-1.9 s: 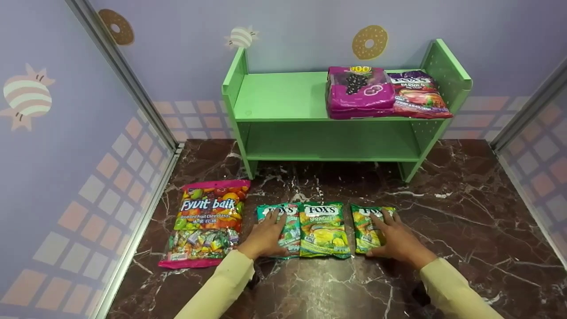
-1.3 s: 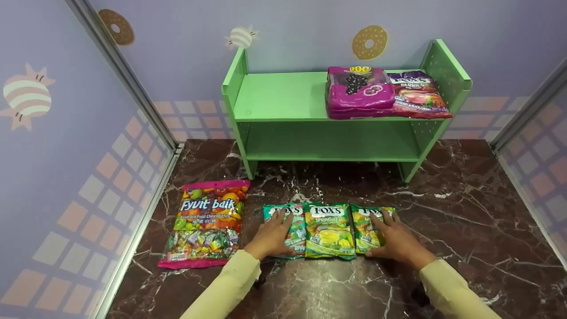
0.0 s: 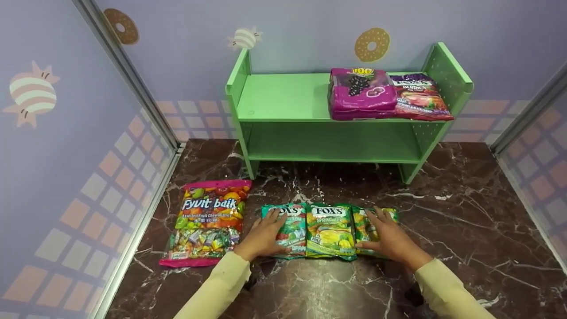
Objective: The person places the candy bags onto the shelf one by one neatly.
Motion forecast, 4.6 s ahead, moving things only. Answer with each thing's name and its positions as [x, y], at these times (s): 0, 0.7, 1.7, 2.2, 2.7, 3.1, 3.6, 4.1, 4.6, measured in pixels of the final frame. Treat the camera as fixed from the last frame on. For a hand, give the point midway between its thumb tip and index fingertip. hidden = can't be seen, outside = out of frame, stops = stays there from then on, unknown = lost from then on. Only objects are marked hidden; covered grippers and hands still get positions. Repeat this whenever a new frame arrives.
left hand: [286, 228] [271, 214] [240, 207] [224, 206] [205, 209] [193, 210] [184, 212] stops
right hand: [358, 223] [328, 214] [287, 211] [273, 215] [263, 217] [254, 218] [247, 219] [242, 221] [240, 223]

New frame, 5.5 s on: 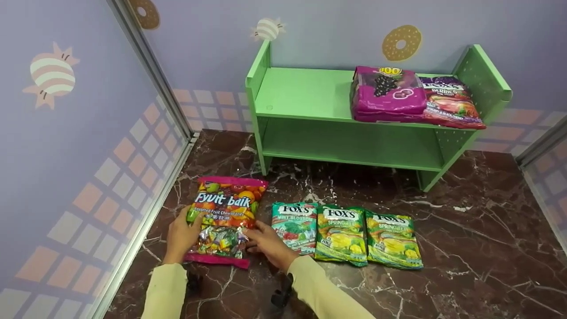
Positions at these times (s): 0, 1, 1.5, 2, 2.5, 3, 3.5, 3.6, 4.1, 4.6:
large pink Fyvit baik candy bag: [223, 221] [225, 232] [225, 232] [225, 232] [231, 228] [239, 225] [245, 221] [246, 220] [254, 216] [261, 210]
left hand: [193, 205] [196, 211] [194, 211] [192, 209] [195, 206] [201, 203] [205, 200] [206, 199] [211, 193] [215, 189]
right hand: [247, 220] [246, 225] [246, 226] [247, 224] [255, 220] [263, 216] [266, 217] [268, 216] [281, 207] [289, 201]

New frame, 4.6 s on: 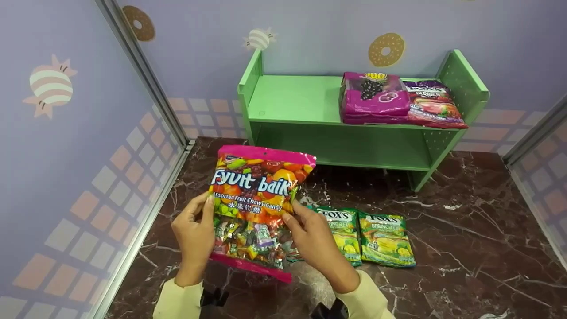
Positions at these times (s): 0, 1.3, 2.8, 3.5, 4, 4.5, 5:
large pink Fyvit baik candy bag: [254, 210] [289, 182] [301, 144] [304, 122] [304, 107] [307, 98] [305, 90]
left hand: [209, 192] [241, 160] [258, 126] [257, 103] [259, 88] [263, 77] [263, 67]
right hand: [282, 202] [317, 170] [331, 129] [338, 101] [337, 86] [339, 76] [336, 70]

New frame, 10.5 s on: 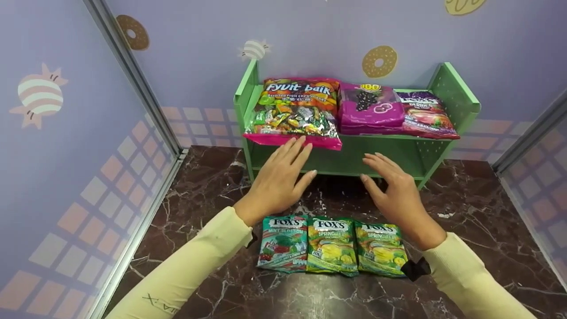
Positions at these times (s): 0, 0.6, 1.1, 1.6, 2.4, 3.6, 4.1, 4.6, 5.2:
right hand: [359, 164] [370, 176] [374, 186] [372, 197] [368, 212] [357, 227] [350, 234] [344, 241] [344, 244]

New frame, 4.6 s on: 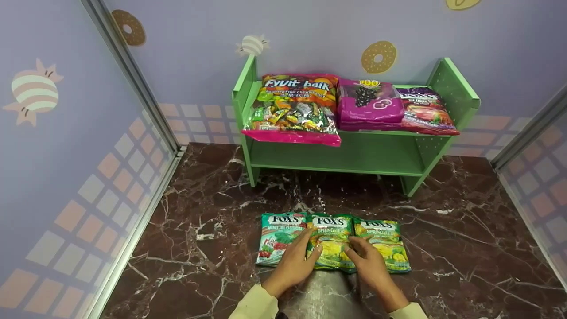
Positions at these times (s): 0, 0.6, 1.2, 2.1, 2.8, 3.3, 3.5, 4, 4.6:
green-yellow Fox's candy bag: [331, 242] [331, 242] [331, 242] [332, 242] [333, 236] [335, 226] [337, 220] [337, 210] [337, 205]
left hand: [315, 232] [313, 235] [311, 236] [312, 234] [314, 228] [317, 220] [319, 216] [323, 212] [324, 209]
right hand: [343, 238] [343, 240] [349, 237] [349, 235] [351, 227] [352, 220] [351, 218] [349, 211] [345, 211]

